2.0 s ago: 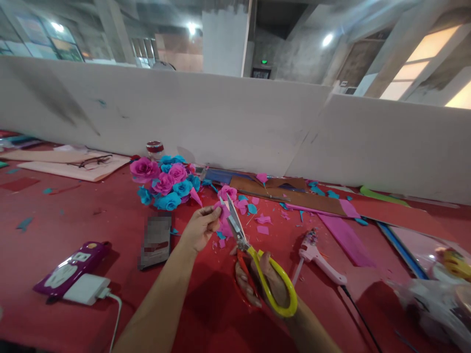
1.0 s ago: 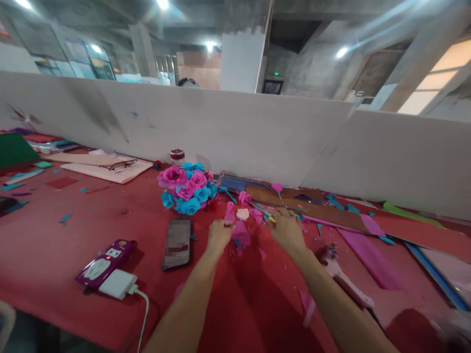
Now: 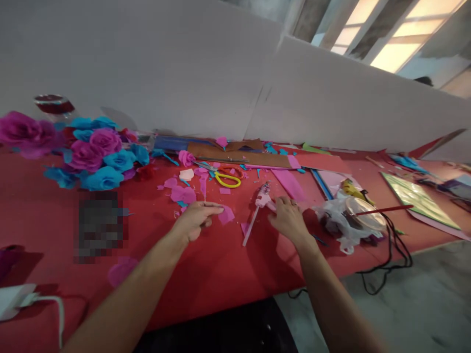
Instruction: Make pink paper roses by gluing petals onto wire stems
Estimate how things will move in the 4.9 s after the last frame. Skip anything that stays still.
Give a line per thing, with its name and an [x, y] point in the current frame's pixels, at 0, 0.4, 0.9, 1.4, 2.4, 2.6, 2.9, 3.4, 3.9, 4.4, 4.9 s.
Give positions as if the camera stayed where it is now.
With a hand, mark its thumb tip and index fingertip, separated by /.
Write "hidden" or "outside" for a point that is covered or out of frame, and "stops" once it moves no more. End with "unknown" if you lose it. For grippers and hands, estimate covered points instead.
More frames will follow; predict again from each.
pink hot glue gun: [265, 200] [270, 207] [245, 223] [244, 221] [259, 198] [267, 197] stops
pink paper rosebud on stem: [203, 184] [205, 191] [205, 194] [204, 195] [191, 175] [201, 172] [190, 149] [243, 150] [253, 154] [239, 156] [226, 156]
pink paper petal: [226, 215] [217, 216] [217, 217] [217, 215] [213, 205] [211, 203] [228, 173] [225, 180] [222, 183] [220, 182] [218, 184]
left hand: [225, 210]/[223, 208] [215, 212]/[215, 212] [215, 214]/[215, 215] [214, 216]/[214, 214] [207, 203]/[210, 201] [205, 202]/[212, 201] [204, 187]/[206, 189] [214, 190]/[214, 200] [214, 191]/[214, 198] [213, 191]/[217, 199] [203, 201]/[208, 198]
right hand: [275, 213]/[273, 201] [267, 214]/[267, 209] [246, 231]/[247, 240] [245, 228]/[254, 240] [252, 199]/[246, 189] [218, 201]/[215, 199] [233, 176]/[228, 176] [229, 180]/[226, 182] [227, 182]/[224, 185] [225, 182]/[222, 184] [217, 189]/[217, 186]

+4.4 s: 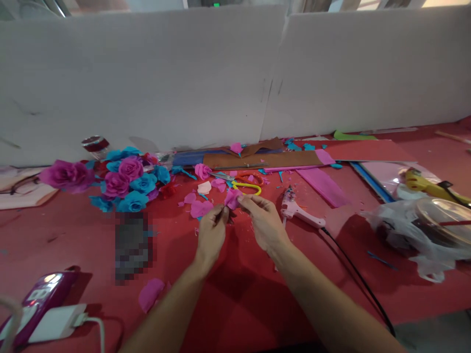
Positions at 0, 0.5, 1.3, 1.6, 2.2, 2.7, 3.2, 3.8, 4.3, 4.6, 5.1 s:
left hand: [229, 207]/[235, 216] [221, 218]/[226, 213] [229, 210]/[231, 203] [228, 209]/[229, 201] [227, 209]/[229, 201] [227, 211]/[228, 203] [227, 210]/[223, 203] [229, 217]/[228, 210] [228, 213]/[223, 207] stops
right hand: [239, 198]/[237, 201] [232, 207]/[232, 203] [235, 204]/[236, 200] [240, 202]/[239, 199] [238, 205]/[237, 201] [231, 225]/[213, 221] [230, 209]/[225, 201] [229, 212]/[227, 209] [231, 213]/[230, 208] [233, 214]/[232, 208] [230, 212]/[227, 204]

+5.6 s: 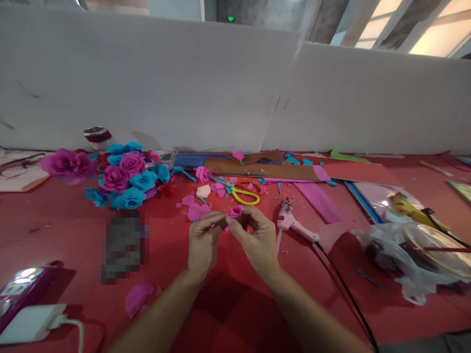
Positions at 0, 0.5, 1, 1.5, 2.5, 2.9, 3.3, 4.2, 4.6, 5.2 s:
pink paper rosebud on stem: [235, 212] [229, 205] [236, 209] [230, 205] [229, 212] [224, 213] [225, 214] [220, 209] [216, 205] [217, 199]
pink paper petal: [235, 212] [229, 205] [236, 209] [230, 205] [229, 212] [224, 213] [225, 214] [220, 209] hidden hidden
left hand: [226, 225]/[227, 218] [228, 219]/[225, 214] [230, 223]/[229, 216] [226, 217]/[224, 209] [231, 221]/[230, 210] [221, 215]/[223, 209] [223, 216]/[225, 212] [223, 216]/[221, 212] [215, 208]/[219, 211] [230, 216]/[230, 208]
right hand: [231, 220]/[232, 214] [238, 217]/[240, 212] [235, 217]/[235, 214] [234, 215]/[231, 212] [235, 218]/[232, 213] [237, 220]/[231, 215] [234, 217]/[231, 222] [227, 221]/[225, 216] [224, 223]/[219, 222] [227, 225]/[232, 218]

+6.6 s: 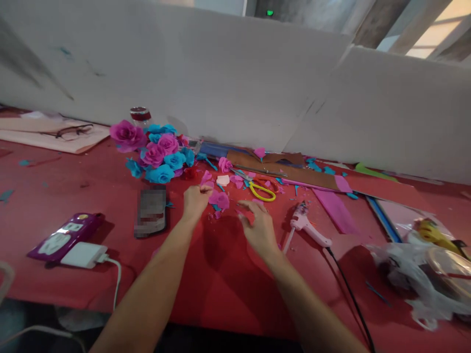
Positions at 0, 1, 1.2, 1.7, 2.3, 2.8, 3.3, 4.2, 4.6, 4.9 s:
pink paper rosebud on stem: [207, 178] [223, 180] [220, 179] [225, 189] [250, 193] [255, 197] [254, 200] [250, 199] [253, 196] [247, 198]
pink paper petal: [216, 198] [246, 199] [245, 202] [248, 198] [257, 199] [258, 203] [259, 204] [269, 201] [265, 199] [261, 198]
left hand: [212, 191]/[213, 191] [247, 207]/[244, 190] [245, 200]/[243, 196] [244, 198]/[245, 195] [248, 198]/[249, 205] [250, 203]/[250, 203] [246, 202]/[248, 201] [248, 204]/[249, 204] [249, 208]/[251, 209] [247, 205]/[248, 202]
right hand: [242, 213]/[238, 208] [250, 203]/[248, 202] [249, 204]/[248, 204] [253, 203]/[250, 201] [263, 201]/[256, 198] [262, 200]/[260, 202] [265, 199]/[261, 200] [271, 196]/[267, 196] [253, 203]/[254, 204] [255, 205]/[253, 201]

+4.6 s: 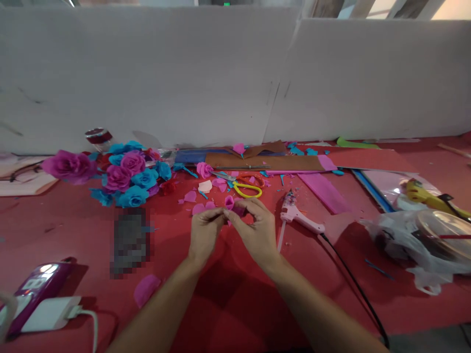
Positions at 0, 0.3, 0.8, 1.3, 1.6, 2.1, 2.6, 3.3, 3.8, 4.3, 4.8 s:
pink hot glue gun: [295, 214] [295, 214] [295, 214] [291, 216] [292, 213] [276, 244] [258, 245] [273, 237] [293, 213] stops
pink paper rosebud on stem: [230, 202] [222, 207] [200, 203] [204, 204] [215, 206] [224, 209] [223, 209] [224, 209] [215, 197] [210, 192] [227, 194]
pink paper petal: [238, 205] [234, 204] [230, 206] [231, 219] [233, 226] [233, 233] [232, 233] [232, 233] [229, 222] [237, 202] [242, 201]
left hand: [229, 215]/[231, 216] [226, 213]/[226, 210] [223, 203]/[223, 201] [228, 214]/[227, 214] [231, 219]/[230, 221] [231, 230]/[230, 229] [231, 230]/[227, 229] [231, 233]/[227, 229] [227, 220]/[226, 213] [219, 201]/[218, 205] [232, 206]/[230, 213]
right hand: [229, 211]/[229, 212] [230, 213]/[227, 209] [234, 215]/[233, 186] [292, 221]/[284, 210] [305, 225]/[299, 210] [281, 255]/[283, 268] [262, 256]/[266, 268] [275, 245]/[275, 252] [262, 218]/[255, 204] [242, 198]/[240, 201] [253, 195]/[252, 199]

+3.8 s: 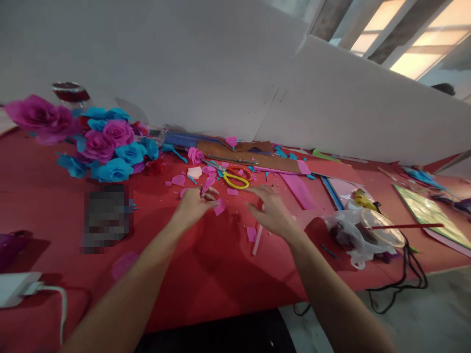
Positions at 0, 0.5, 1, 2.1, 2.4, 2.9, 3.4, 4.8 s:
pink paper rosebud on stem: [209, 182] [206, 176] [224, 179] [231, 187] [232, 189] stops
pink paper petal: [219, 207] [229, 189] [237, 187] [236, 190] stops
left hand: [218, 204]/[218, 198] [215, 185]/[212, 189] [228, 190]/[225, 197] [226, 196]/[224, 201] [228, 196]/[226, 201] stops
right hand: [251, 205]/[245, 193] [235, 186]/[232, 189] [248, 183]/[245, 187] [247, 189]/[246, 183] [240, 193]/[242, 182] [234, 194]/[231, 191] [234, 195]/[230, 193] [238, 196]/[237, 181]

